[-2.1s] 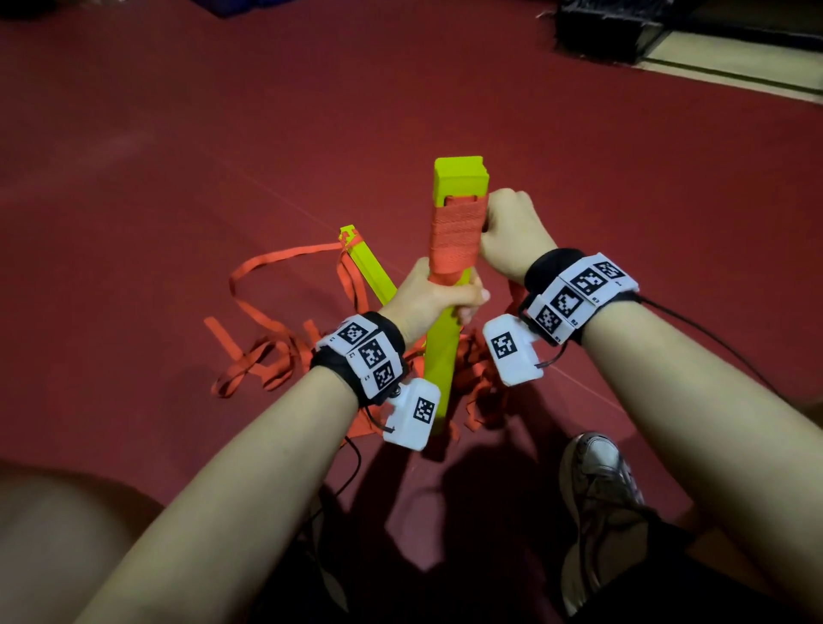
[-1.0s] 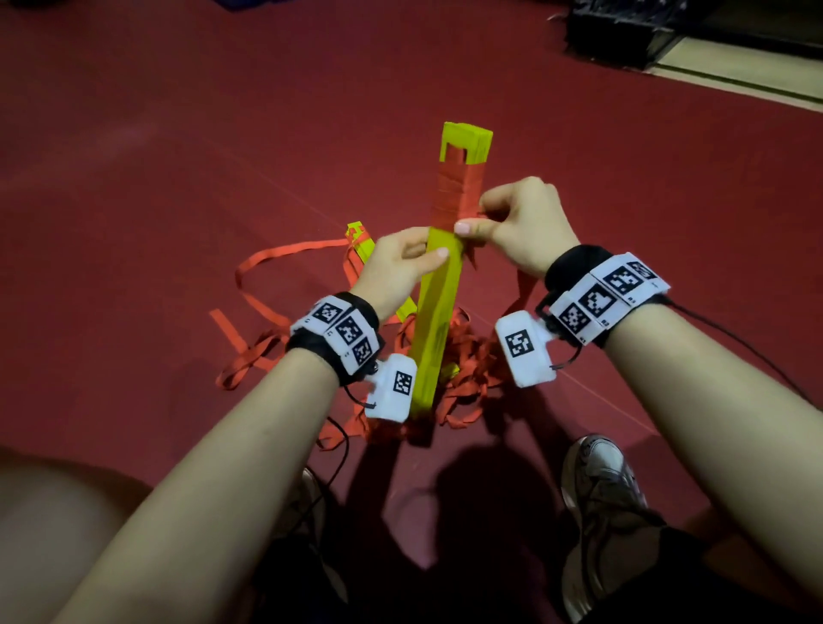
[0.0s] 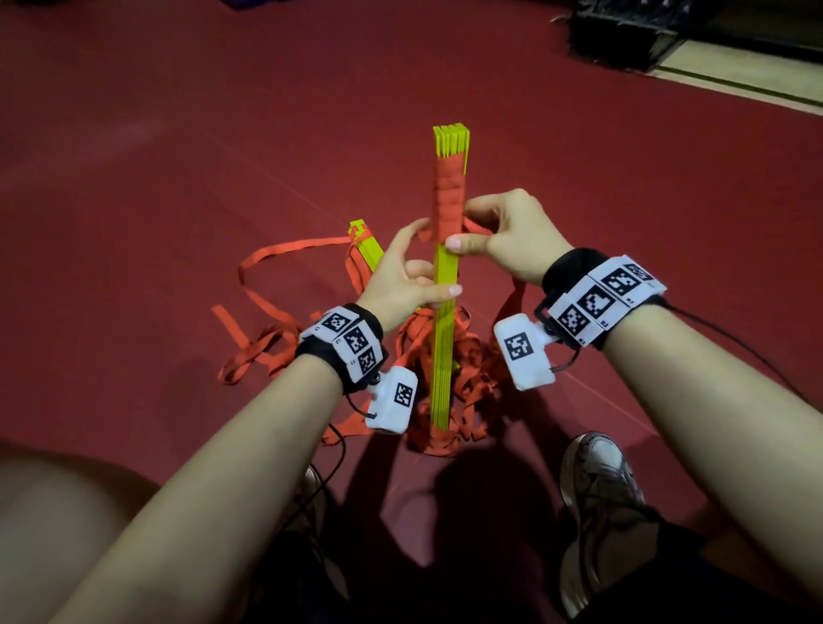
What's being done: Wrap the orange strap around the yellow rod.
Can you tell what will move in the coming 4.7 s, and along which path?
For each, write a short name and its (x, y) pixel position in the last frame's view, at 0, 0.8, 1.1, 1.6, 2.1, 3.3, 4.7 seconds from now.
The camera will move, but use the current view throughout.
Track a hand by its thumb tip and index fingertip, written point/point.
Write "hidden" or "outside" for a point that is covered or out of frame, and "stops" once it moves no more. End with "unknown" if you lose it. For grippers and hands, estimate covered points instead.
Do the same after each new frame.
yellow rod (bundle of slats): (446, 277) (452, 280) (457, 289) (444, 280) (430, 268) (435, 268) (439, 282)
orange strap: (450, 219) (457, 222) (458, 236) (453, 220) (438, 216) (431, 223) (434, 243)
left hand: (454, 290)/(428, 228) (448, 246)/(439, 272) (444, 259)/(449, 273) (443, 245)/(444, 253) (444, 274)/(418, 253) (456, 281)/(429, 264) (480, 298)/(464, 285)
right hand: (442, 238)/(455, 238) (457, 235)/(475, 241) (464, 254)/(510, 252) (471, 227)/(468, 242) (436, 229)/(468, 243) (435, 238)/(451, 243) (424, 264)/(447, 261)

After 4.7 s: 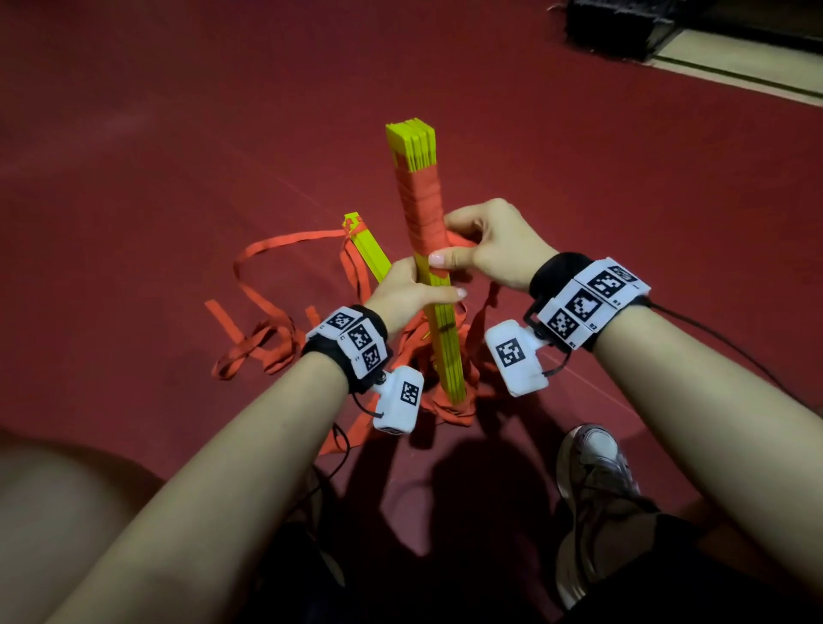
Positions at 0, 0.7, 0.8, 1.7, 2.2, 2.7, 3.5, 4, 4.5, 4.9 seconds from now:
yellow rod (bundle of slats): (435, 274) (402, 234) (404, 236) (428, 262) (427, 271) (406, 278) (440, 278) (438, 282) (420, 276) (417, 275)
orange strap: (430, 234) (428, 211) (433, 214) (434, 220) (436, 230) (401, 229) (444, 233) (437, 235) (419, 237) (413, 242)
left hand: (476, 291)/(460, 278) (438, 246)/(412, 216) (440, 248)/(417, 216) (464, 283)/(451, 264) (461, 289)/(442, 280) (438, 273)/(426, 273) (438, 297)/(446, 273) (458, 295)/(424, 281) (454, 284)/(438, 297) (422, 287)/(416, 279)
right hand: (420, 256)/(442, 253) (473, 236)/(479, 258) (474, 254)/(480, 279) (459, 256)/(434, 241) (454, 239)/(456, 245) (434, 248)/(440, 258) (456, 243)/(471, 250) (430, 256)/(446, 254) (418, 254)/(457, 255) (396, 267)/(442, 263)

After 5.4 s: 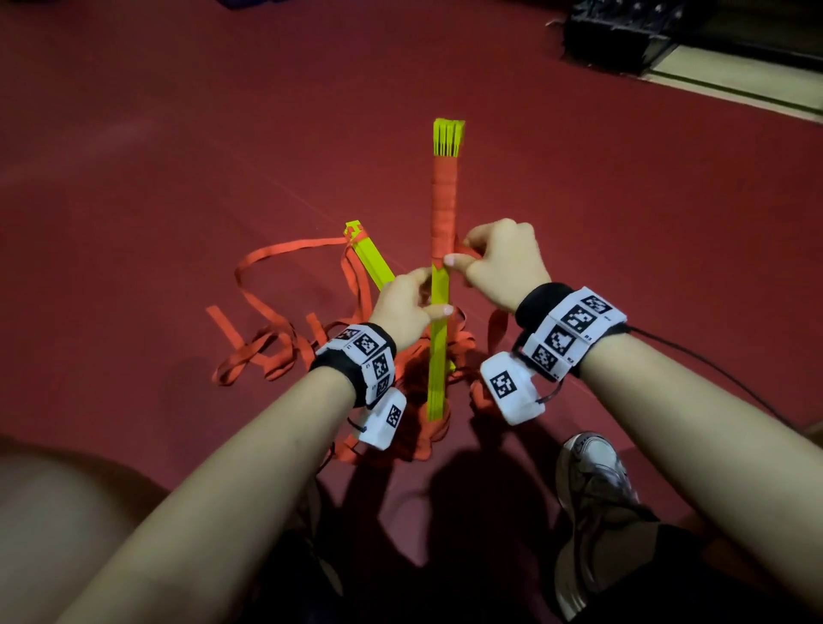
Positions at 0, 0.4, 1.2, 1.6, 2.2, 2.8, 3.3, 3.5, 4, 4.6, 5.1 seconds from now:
yellow rod (bundle of slats): (440, 278) (431, 284) (425, 282) (437, 281) (425, 289) (425, 280) (442, 282) (437, 283) (432, 284) (450, 284) (435, 282)
orange strap: (444, 242) (428, 243) (420, 253) (434, 251) (419, 260) (417, 256) (437, 256) (431, 254) (428, 255) (449, 258) (433, 255)
left hand: (454, 313)/(445, 284) (451, 311)/(436, 287) (439, 317)/(434, 315) (445, 322)/(445, 287) (454, 333)/(443, 316) (435, 295)/(430, 285) (461, 319)/(461, 276) (465, 314)/(454, 283) (448, 306)/(428, 296) (450, 323)/(460, 291) (440, 304)/(427, 290)
right hand: (444, 258)/(471, 267) (423, 264)/(460, 270) (409, 281)/(440, 277) (425, 276)/(463, 279) (420, 286)/(454, 290) (404, 284)/(449, 279) (438, 273)/(457, 280) (443, 266)/(446, 275) (424, 270)/(455, 277) (460, 266)/(461, 267) (430, 278)/(455, 278)

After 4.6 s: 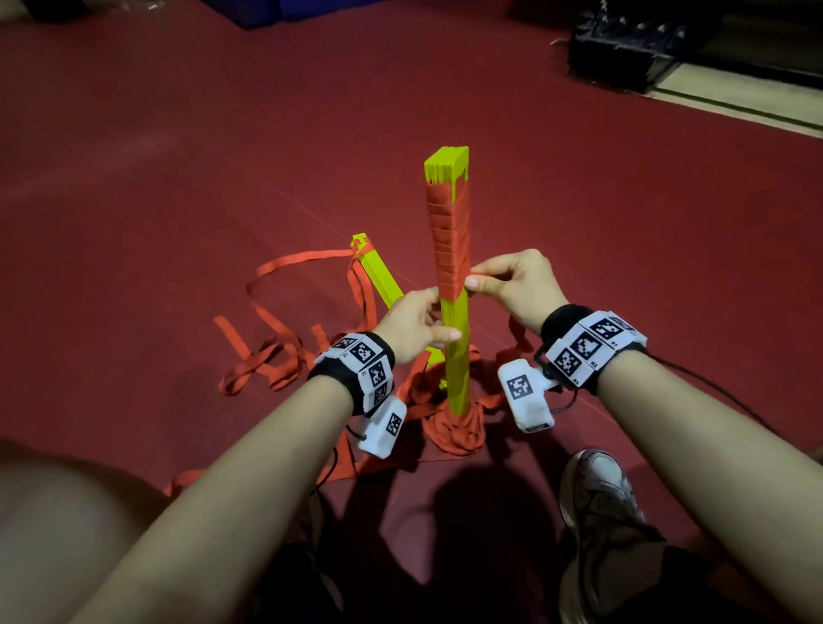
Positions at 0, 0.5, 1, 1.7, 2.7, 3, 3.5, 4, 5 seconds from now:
yellow rod (bundle of slats): (454, 299) (439, 296) (429, 311) (442, 296) (395, 260) (401, 264) (400, 225) (399, 199) (391, 207)
orange strap: (453, 273) (437, 270) (425, 282) (440, 271) (445, 230) (463, 221) (394, 198) (390, 171) (380, 174)
left hand: (454, 337)/(464, 306) (444, 317)/(431, 303) (463, 333)/(457, 313) (461, 319)/(454, 272) (421, 232)/(390, 225) (432, 238)/(405, 219) (429, 211)/(405, 200) (429, 177)/(403, 169) (418, 183)/(396, 178)
right hand: (464, 281)/(465, 281) (435, 292)/(458, 292) (434, 303)/(440, 291) (436, 291)/(454, 286) (604, 200)/(598, 198) (632, 165)/(624, 151) (515, 265)/(486, 235) (463, 352)/(463, 332) (463, 378)/(456, 341)

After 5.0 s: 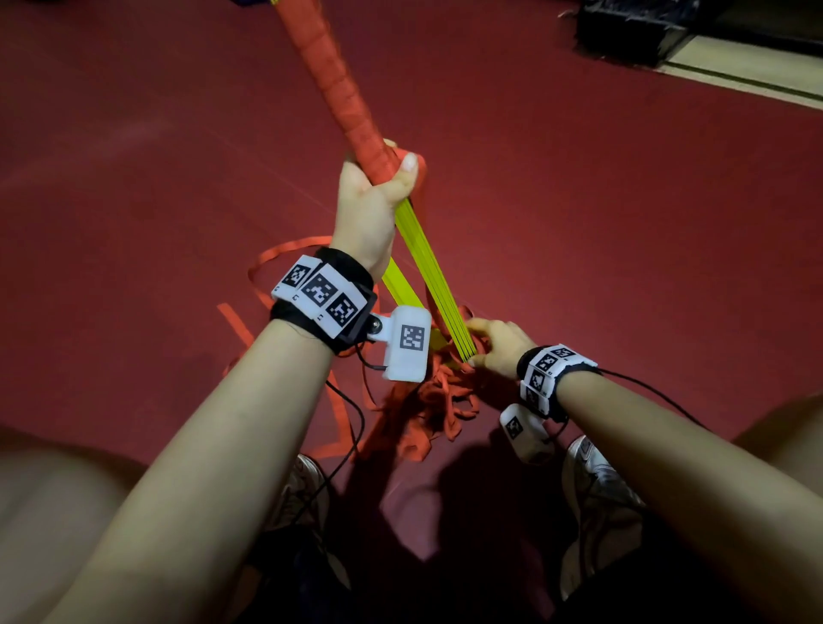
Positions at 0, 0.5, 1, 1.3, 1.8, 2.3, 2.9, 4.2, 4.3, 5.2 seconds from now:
yellow rod (bundle of slats): (392, 190) (358, 199) (335, 206) (351, 210) (404, 253) (406, 274) (413, 278) (426, 273) (435, 270) (423, 252)
orange strap: (381, 157) (333, 164) (302, 166) (326, 166) (408, 214) (412, 235) (410, 246) (431, 231) (443, 228) (435, 215)
left hand: (419, 166)/(396, 161) (365, 167)/(348, 167) (331, 166)/(325, 167) (356, 168)/(352, 169) (433, 233)/(426, 218) (446, 252)/(431, 249) (434, 274)/(413, 249) (439, 283)/(432, 269) (439, 290)/(434, 266) (453, 269)/(420, 279)
right hand: (466, 364)/(459, 326) (495, 361)/(465, 326) (503, 344)/(486, 335) (508, 355)/(479, 349) (450, 278)/(430, 240) (450, 264)/(448, 264) (431, 248)/(430, 252) (411, 249)/(453, 267) (415, 246)/(465, 263) (445, 235)/(452, 254)

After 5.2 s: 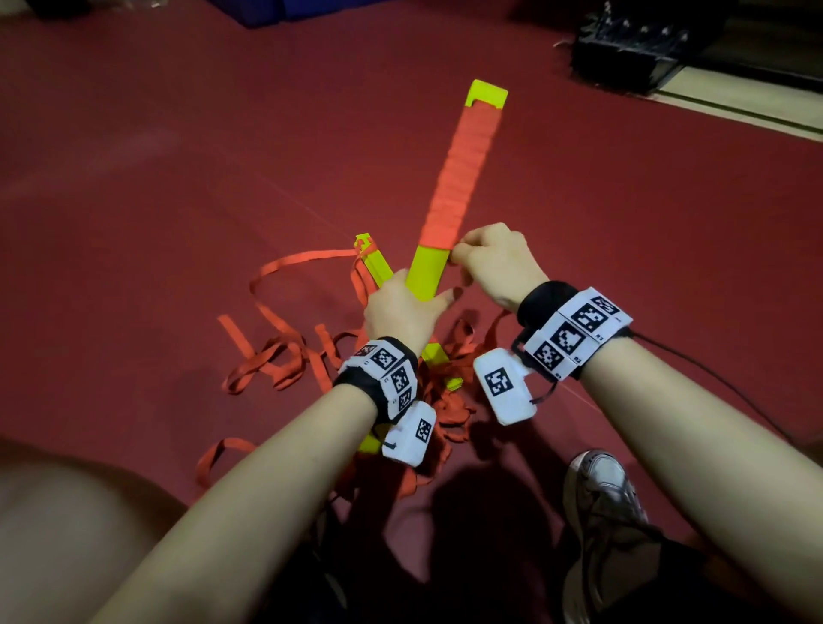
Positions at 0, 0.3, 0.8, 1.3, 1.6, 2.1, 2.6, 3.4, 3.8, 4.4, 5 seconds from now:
yellow rod (bundle of slats): (428, 268) (448, 271) (454, 295) (439, 287) (440, 286) (442, 279) (465, 260) (463, 274) (434, 271) (467, 280) (469, 274)
orange strap: (441, 232) (462, 232) (459, 231) (458, 239) (449, 235) (453, 239) (491, 202) (482, 228) (456, 227) (477, 225) (502, 215)
left hand: (457, 284)/(425, 293) (456, 316)/(445, 282) (477, 318)/(474, 315) (456, 292)/(440, 298) (455, 304)/(432, 287) (447, 309)/(416, 265) (481, 307)/(452, 316) (466, 348)/(456, 342) (457, 304)/(433, 315) (500, 326)/(454, 309) (469, 317)/(436, 307)
right hand: (450, 251)/(457, 270) (448, 255)/(485, 268) (470, 249)/(478, 265) (494, 271)/(482, 273) (435, 256)/(481, 277) (424, 251)/(468, 284) (482, 212)/(482, 247) (519, 251)/(513, 261) (507, 262)/(496, 269) (470, 250)/(503, 260) (473, 225)/(492, 259)

